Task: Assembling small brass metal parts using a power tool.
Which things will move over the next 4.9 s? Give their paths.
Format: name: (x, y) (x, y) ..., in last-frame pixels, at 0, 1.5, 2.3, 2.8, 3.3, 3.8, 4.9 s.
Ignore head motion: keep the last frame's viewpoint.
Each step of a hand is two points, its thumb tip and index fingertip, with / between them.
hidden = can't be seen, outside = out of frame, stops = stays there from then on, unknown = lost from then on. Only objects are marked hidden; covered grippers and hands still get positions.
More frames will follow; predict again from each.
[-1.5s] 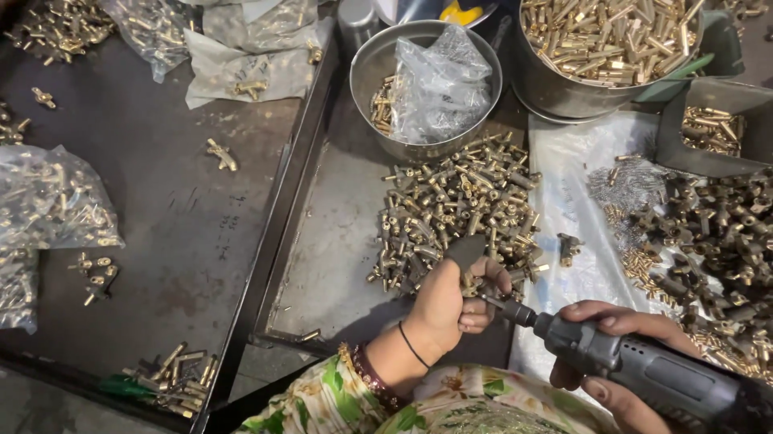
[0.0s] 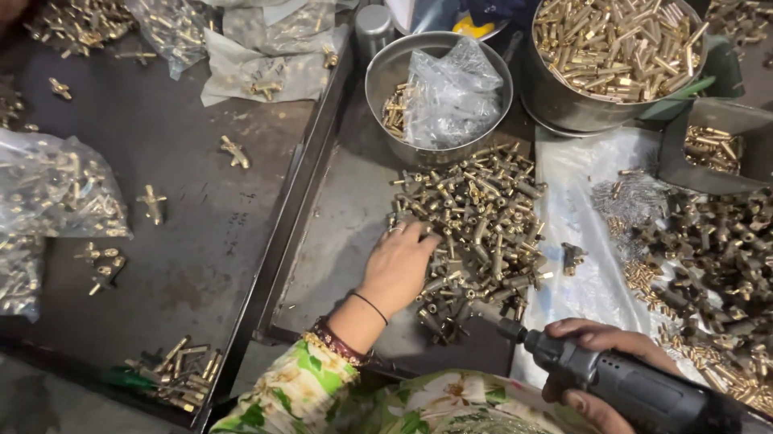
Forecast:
gray electric screwdriver: (634, 386) (628, 395) (633, 388) (633, 384) (654, 382) (645, 383) (605, 397)
brass valve fitting: hidden (487, 300) (218, 155) stops
brass valve fitting: hidden hidden hidden (364, 236) (499, 293) (492, 284) (207, 168)
left hand: (418, 260)/(435, 241) (472, 275)/(496, 278) (385, 245)/(375, 231) (360, 250)/(368, 227) (492, 267)/(502, 281) (484, 248)/(508, 287) (389, 218)/(374, 203)
right hand: (567, 387)/(583, 340) (569, 396)/(585, 351) (573, 387)/(588, 342) (572, 375)/(590, 336) (586, 380)/(611, 336) (588, 384)/(605, 337) (541, 395)/(555, 348)

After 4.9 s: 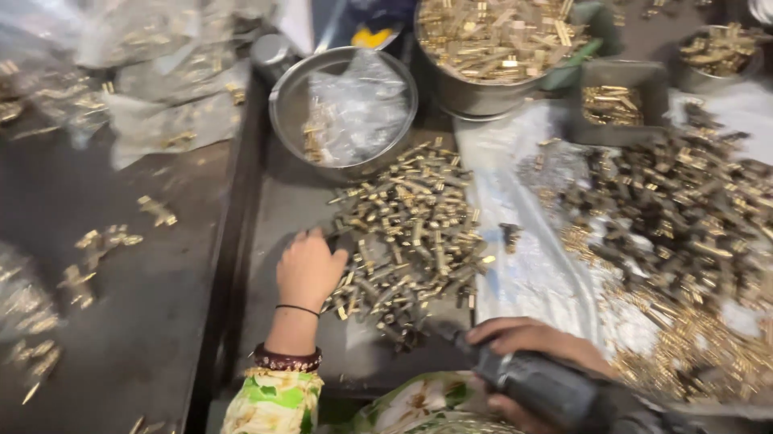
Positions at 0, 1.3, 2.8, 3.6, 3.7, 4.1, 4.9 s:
gray electric screwdriver: (550, 388) (607, 372) (585, 408) (609, 381) (609, 381) (596, 401) (617, 355)
brass valve fitting: hidden (446, 291) (447, 309) (429, 305) stops
left hand: (335, 247)/(318, 235) (440, 251)/(467, 287) (449, 272)/(471, 292) (439, 261)/(470, 288) (442, 262)/(472, 290) (445, 271)/(472, 288) (438, 276)/(461, 276)
right hand: (494, 399)/(497, 350) (548, 380)/(561, 332) (532, 412)/(540, 376) (564, 390)/(571, 341) (561, 389)/(568, 342) (604, 392)/(562, 367) (576, 379)/(583, 319)

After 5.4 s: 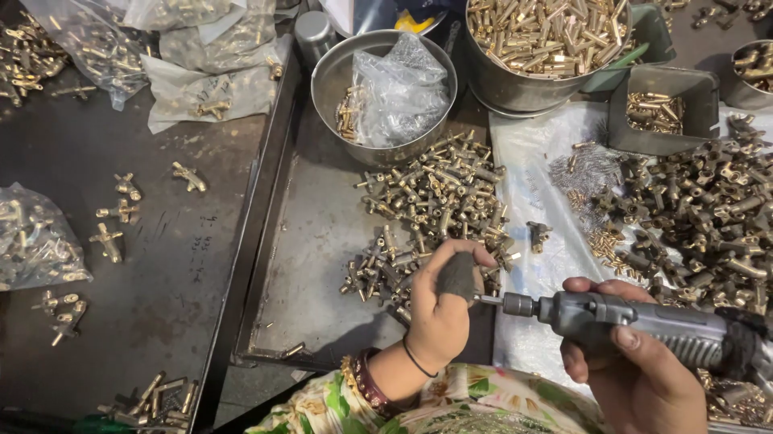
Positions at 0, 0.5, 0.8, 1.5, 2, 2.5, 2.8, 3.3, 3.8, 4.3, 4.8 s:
gray electric screwdriver: (646, 329) (648, 373) (611, 397) (574, 387) (589, 382) (624, 380) (629, 379) (622, 384) (617, 371) stops
brass valve fitting: (472, 294) (468, 292) (466, 293) (139, 198) stops
brass valve fitting: hidden hidden hidden hidden (386, 213) (474, 295) (463, 291) (456, 300) (151, 193) stops
brass valve fitting: hidden hidden hidden hidden hidden hidden hidden hidden hidden (346, 226) (460, 294)
left hand: (464, 268)/(487, 266) (457, 260)/(481, 261) (452, 258)/(478, 262) (367, 260)/(394, 241) (372, 236)/(382, 205) (467, 256)/(484, 290) (459, 248)/(485, 287) (464, 275)/(490, 283) (336, 252)/(357, 231) (344, 242)/(354, 217) (468, 264)/(480, 290)
right hand: (628, 337)/(607, 289) (580, 377)/(600, 325) (551, 397)/(564, 351) (528, 396)/(535, 351) (541, 384)/(550, 339) (570, 383)/(587, 337) (575, 381)/(593, 337) (570, 389)/(581, 347) (569, 378)/(585, 330) (566, 371)/(580, 327) (563, 377)/(577, 328)

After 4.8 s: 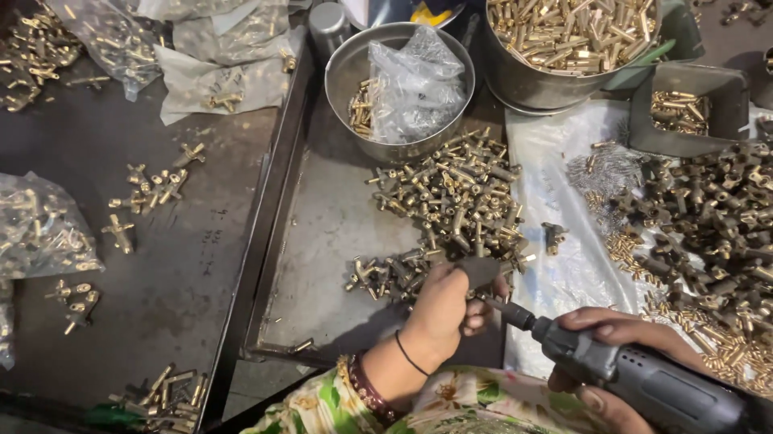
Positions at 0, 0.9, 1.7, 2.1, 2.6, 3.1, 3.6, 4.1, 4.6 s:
gray electric screwdriver: (634, 374) (652, 320) (632, 342) (608, 361) (623, 360) (635, 356) (646, 352) (639, 352) (620, 359)
brass valve fitting: (482, 294) (476, 285) (208, 167) stops
brass valve fitting: hidden hidden hidden hidden (466, 289) (466, 285) (475, 294) (264, 196) hidden
left hand: (484, 263)/(496, 290) (459, 249)/(494, 258) (360, 206)/(351, 186) (378, 229)/(390, 199) (459, 251)/(468, 277) (457, 243)/(485, 274) (464, 269)/(488, 264) (365, 242)/(370, 214) (403, 254)/(418, 226)
right hand: (581, 381)/(598, 332) (631, 318)/(608, 281) (589, 358)/(594, 304) (549, 370)/(555, 321) (564, 365)/(584, 318) (584, 368)/(600, 314) (610, 367)/(608, 307) (587, 362)/(606, 310) (563, 373)/(575, 323)

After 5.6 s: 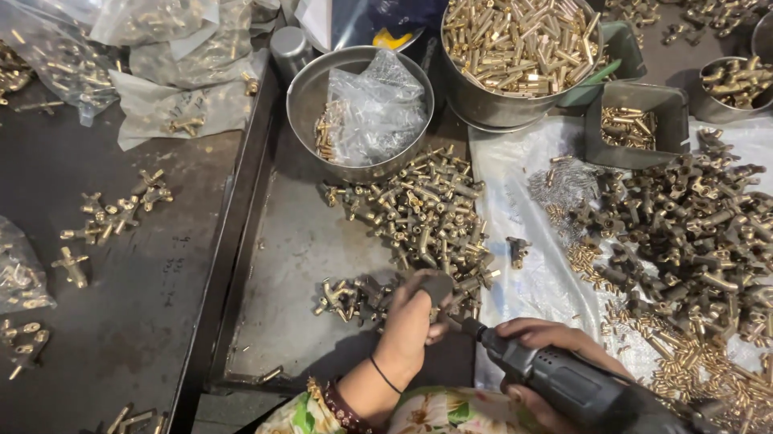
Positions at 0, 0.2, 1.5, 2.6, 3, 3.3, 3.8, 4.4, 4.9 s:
gray electric screwdriver: (562, 379) (553, 384) (516, 392) (509, 395) stops
left hand: (433, 290)/(444, 288) (425, 283)/(436, 282) (432, 281)/(447, 292) (433, 293)/(451, 299) (440, 297)/(457, 303) (438, 298)/(455, 304) (437, 299)/(453, 300) stops
right hand: (514, 382)/(525, 340) (496, 385)/(503, 343) (501, 391)/(473, 346) (492, 413)/(460, 344) (491, 403)/(465, 346) (500, 396)/(467, 344) (506, 385)/(466, 344) (497, 399)/(463, 341) (490, 416)/(463, 341)

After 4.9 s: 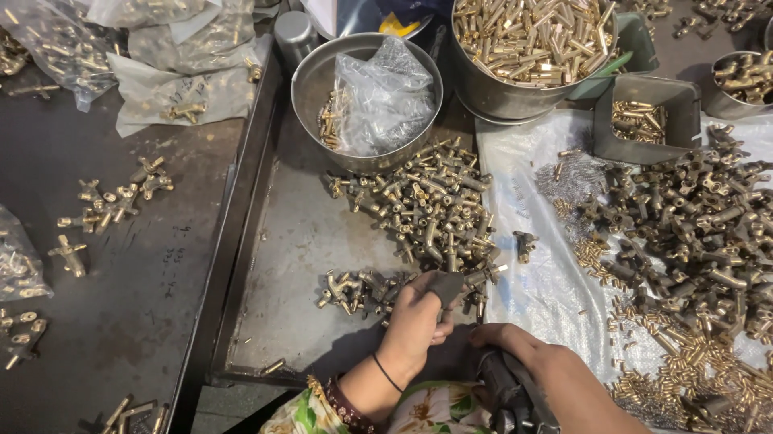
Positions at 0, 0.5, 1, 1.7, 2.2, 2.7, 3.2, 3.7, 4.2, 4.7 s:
gray electric screwdriver: (513, 393) (514, 393) (515, 395) (605, 373) (613, 364) (608, 366) (605, 367) (587, 380) (578, 372) (608, 370)
brass valve fitting: (443, 311) (439, 307) (440, 308) (445, 311) (443, 311) (445, 315) (444, 320) (187, 272) stops
brass valve fitting: hidden hidden hidden hidden hidden hidden hidden hidden (317, 266) (432, 302)
left hand: (449, 284)/(458, 292) (441, 279)/(458, 288) (445, 283)/(458, 288) (438, 278)/(461, 302) (438, 273)/(471, 303) (443, 279)/(470, 300) (440, 299)/(461, 303) (314, 313)/(319, 277) (322, 260)/(335, 243) (432, 264)/(440, 282)
right hand: (498, 410)/(471, 334) (503, 417)/(472, 334) (501, 410)/(473, 336) (540, 384)/(549, 331) (580, 376)/(570, 321) (571, 386)/(566, 326) (565, 388)/(558, 330) (537, 394)/(543, 339) (529, 385)/(536, 337) (565, 387)/(580, 330)

